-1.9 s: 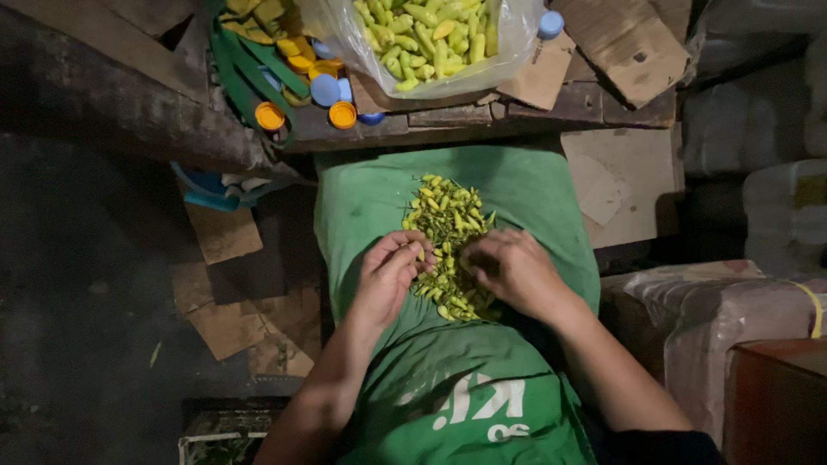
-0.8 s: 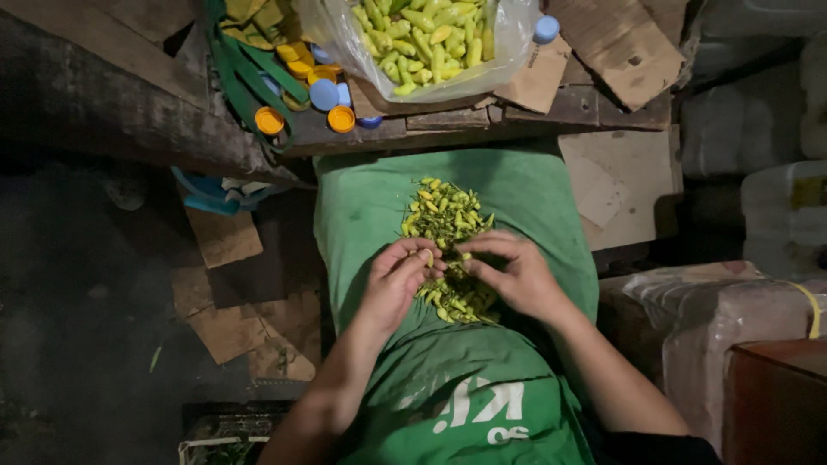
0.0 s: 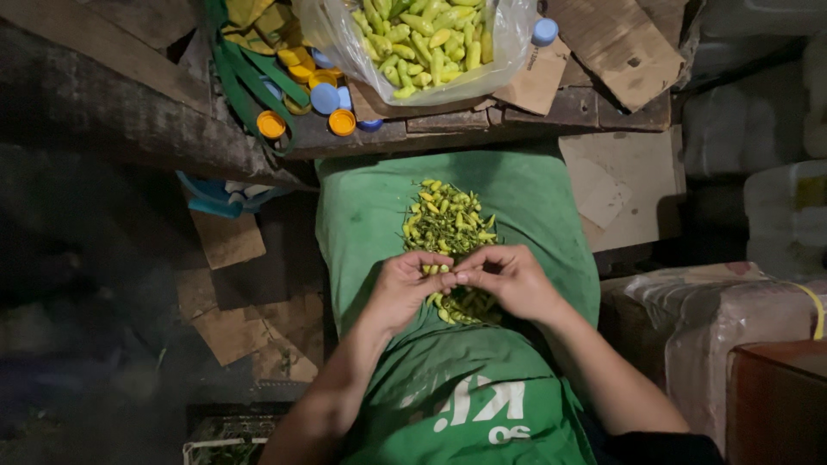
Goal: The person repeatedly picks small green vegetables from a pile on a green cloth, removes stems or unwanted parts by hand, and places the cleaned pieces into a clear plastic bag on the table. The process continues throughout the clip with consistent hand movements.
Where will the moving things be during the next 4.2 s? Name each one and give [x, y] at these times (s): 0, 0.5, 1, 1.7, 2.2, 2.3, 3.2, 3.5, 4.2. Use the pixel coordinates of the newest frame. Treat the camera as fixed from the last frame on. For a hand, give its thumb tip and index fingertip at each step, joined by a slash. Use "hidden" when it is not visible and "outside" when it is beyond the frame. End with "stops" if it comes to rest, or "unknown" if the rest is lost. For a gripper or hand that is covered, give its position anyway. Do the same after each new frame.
handful of small green chili peppers: [434, 269] [425, 261] [411, 260] [434, 265] [430, 264] [419, 270] [411, 267] [412, 259] [405, 254]
left hand: [450, 276]/[450, 262] [424, 258]/[431, 247] [424, 261]/[424, 253] [452, 278]/[452, 251] [451, 269]/[457, 253] [426, 251]/[436, 237] [407, 244]/[418, 246] [430, 257]/[432, 245] [423, 253]/[427, 235]
right hand: [461, 277]/[458, 275] [488, 254]/[480, 236] [480, 286]/[479, 262] [466, 263]/[462, 254] [474, 257]/[468, 260] [484, 272]/[477, 244] [473, 319]/[473, 310] [479, 263]/[479, 254] [472, 260]/[463, 252]

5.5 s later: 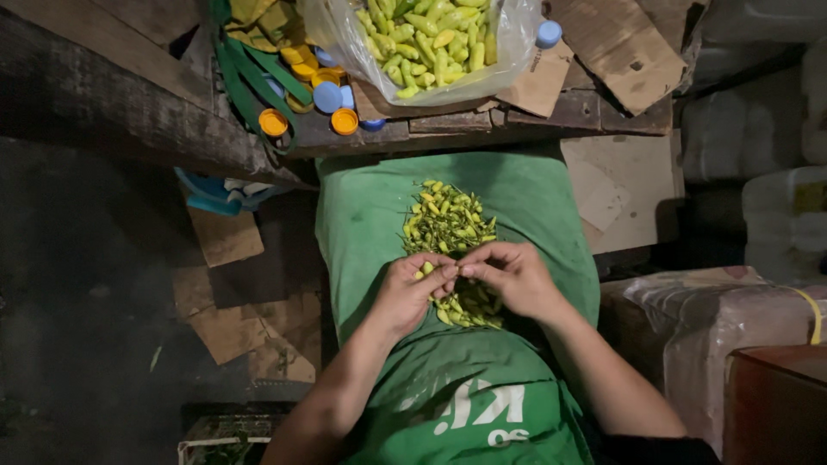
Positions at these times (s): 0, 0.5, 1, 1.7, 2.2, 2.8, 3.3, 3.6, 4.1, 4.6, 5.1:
handful of small green chili peppers: [425, 270] [426, 270] [415, 274] [415, 274] [423, 274] [415, 274] [408, 271] [411, 274] [426, 271] [423, 269] [415, 275]
left hand: [450, 270]/[453, 267] [449, 269]/[454, 266] [426, 254]/[431, 248] [416, 252]/[426, 256] [453, 275]/[454, 270] [421, 263]/[430, 256] [401, 249]/[418, 244] [409, 253]/[421, 250] [445, 267]/[452, 252] [455, 268]/[455, 261] [419, 253]/[429, 237]
right hand: [468, 268]/[462, 267] [469, 260]/[467, 270] [476, 233]/[455, 218] [475, 254]/[478, 245] [465, 277]/[466, 267] [494, 272]/[481, 257] [448, 262]/[451, 245] [444, 271]/[443, 255] [478, 259]/[474, 252] [468, 257]/[466, 263] [462, 301]/[454, 283]

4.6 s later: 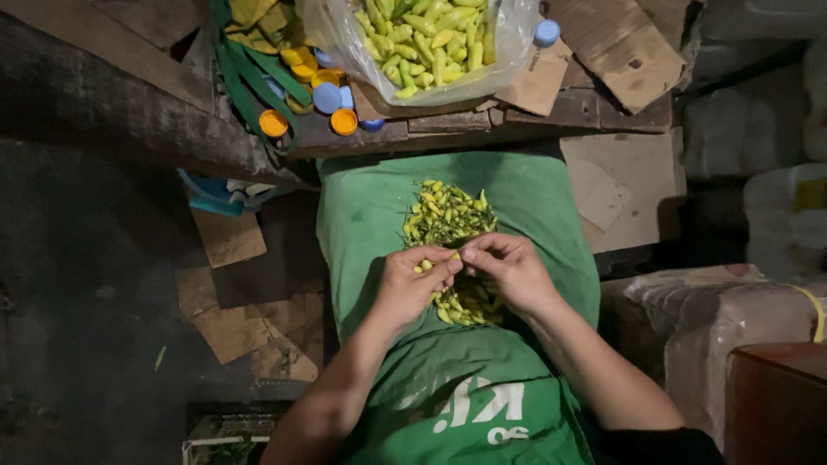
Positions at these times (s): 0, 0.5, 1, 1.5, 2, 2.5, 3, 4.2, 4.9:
left hand: [456, 265]/[456, 258] [420, 250]/[430, 234] [416, 254]/[424, 245] [454, 272]/[454, 258] [422, 248]/[433, 235] [415, 249]/[425, 237] [430, 254]/[434, 245] [462, 259]/[463, 254] [448, 258]/[455, 244]
right hand: [469, 254]/[467, 260] [463, 298]/[455, 280] [471, 300]/[468, 282] [465, 264]/[463, 258] [477, 287]/[466, 270] [470, 304]/[450, 271] [476, 279]/[463, 255] [482, 260]/[475, 247] [494, 260]/[481, 247]

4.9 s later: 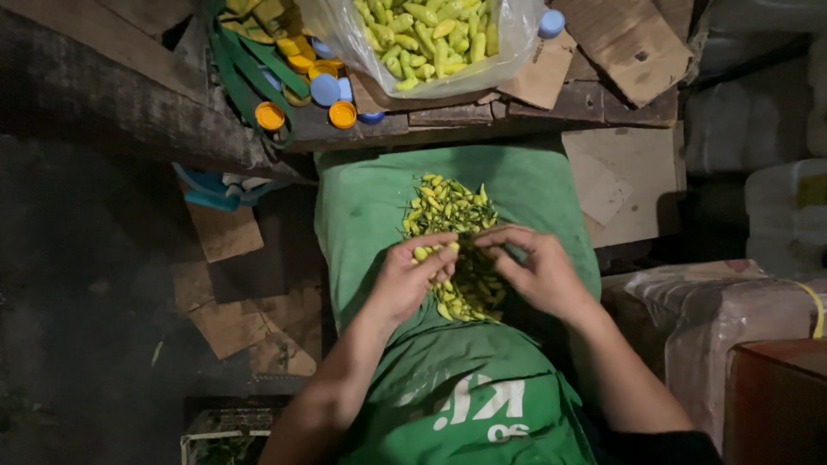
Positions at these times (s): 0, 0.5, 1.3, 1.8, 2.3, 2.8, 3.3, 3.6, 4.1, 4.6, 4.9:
handful of small green chili peppers: [425, 253] [432, 44] hidden hidden hidden hidden hidden hidden hidden hidden hidden
left hand: [448, 254]/[456, 239] [465, 38]/[462, 10] [455, 237]/[456, 220] [445, 251]/[445, 235] [476, 274]/[470, 241] [470, 265]/[475, 254] [464, 263]/[470, 253] [435, 245]/[440, 233] stops
right hand: [495, 256]/[482, 243] [505, 247]/[504, 236] [509, 288]/[515, 259] [478, 256]/[477, 242] [500, 247]/[499, 238] [489, 255]/[483, 257] [487, 250]/[483, 259] [489, 263]/[484, 247] [464, 274]/[476, 258] [466, 276]/[468, 262] [497, 275]/[494, 257]

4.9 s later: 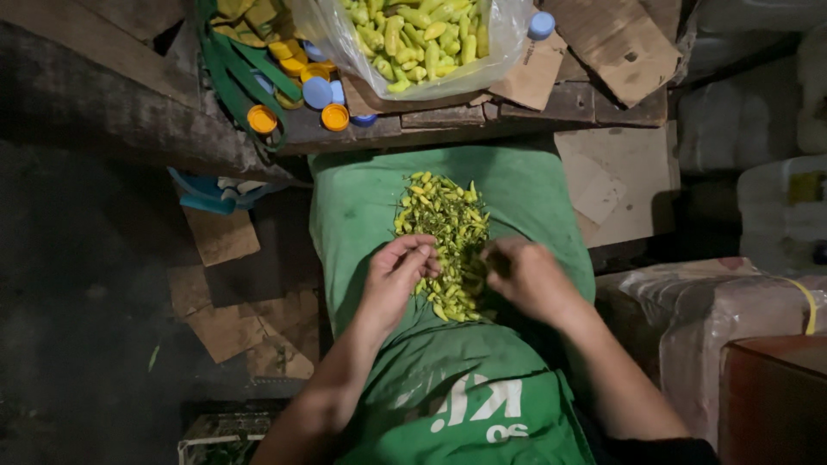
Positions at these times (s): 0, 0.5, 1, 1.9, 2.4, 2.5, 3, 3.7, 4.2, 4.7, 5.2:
small green chili pepper: hidden [453, 262] [439, 253] [421, 275] hidden hidden hidden hidden hidden hidden hidden
small green chili pepper: hidden hidden hidden hidden hidden hidden [470, 266] [458, 266] [439, 252] hidden hidden
small green chili pepper: hidden hidden hidden hidden hidden hidden hidden hidden hidden [469, 273] [448, 256]
left hand: [424, 249]/[434, 241] [463, 271]/[462, 249] [445, 263]/[447, 244] [450, 281]/[449, 273] [413, 245]/[421, 239] [412, 247]/[421, 241] [420, 251]/[429, 241] [459, 271]/[458, 258] [442, 259]/[446, 243] [437, 254]/[444, 244] [446, 260]/[451, 252]
right hand: [491, 276]/[488, 257] [469, 259]/[464, 259] [475, 271]/[471, 247] [461, 273]/[461, 267] [439, 326]/[440, 307] [443, 309]/[448, 299] [476, 280]/[463, 252] [472, 260]/[468, 263] [490, 275]/[479, 249] [475, 280]/[469, 264] [462, 262]/[465, 255]

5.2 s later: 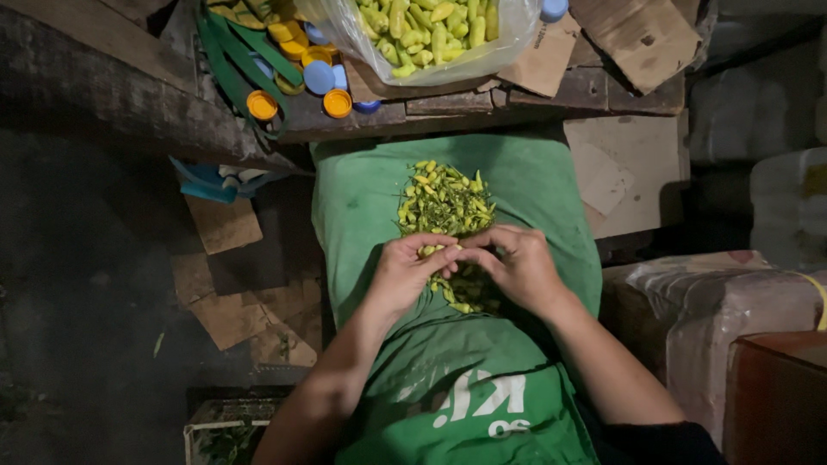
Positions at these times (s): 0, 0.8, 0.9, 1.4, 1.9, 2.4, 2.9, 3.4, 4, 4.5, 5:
small green chili pepper: [452, 248] [428, 243] [427, 241] hidden hidden hidden hidden hidden hidden hidden hidden
small green chili pepper: hidden hidden hidden [482, 254] [488, 249] [487, 250] [485, 255] [496, 250] [477, 250] [461, 249] [459, 254]
left hand: [451, 251]/[455, 244] [415, 233]/[428, 225] [415, 234]/[427, 226] [439, 242]/[445, 234] [455, 263]/[457, 248] [453, 265]/[457, 255] [450, 258]/[454, 251] [453, 263]/[456, 255] [447, 247]/[453, 239] [455, 257]/[457, 243] [451, 259]/[455, 250]
right hand: [467, 254]/[470, 247] [449, 296]/[450, 275] [455, 304]/[452, 284] [475, 265]/[467, 251] [473, 257]/[470, 250] [473, 256]/[466, 258] [469, 262]/[466, 246] [475, 251]/[467, 251] [481, 245]/[476, 230] [472, 248]/[468, 230] [473, 250]/[467, 254]

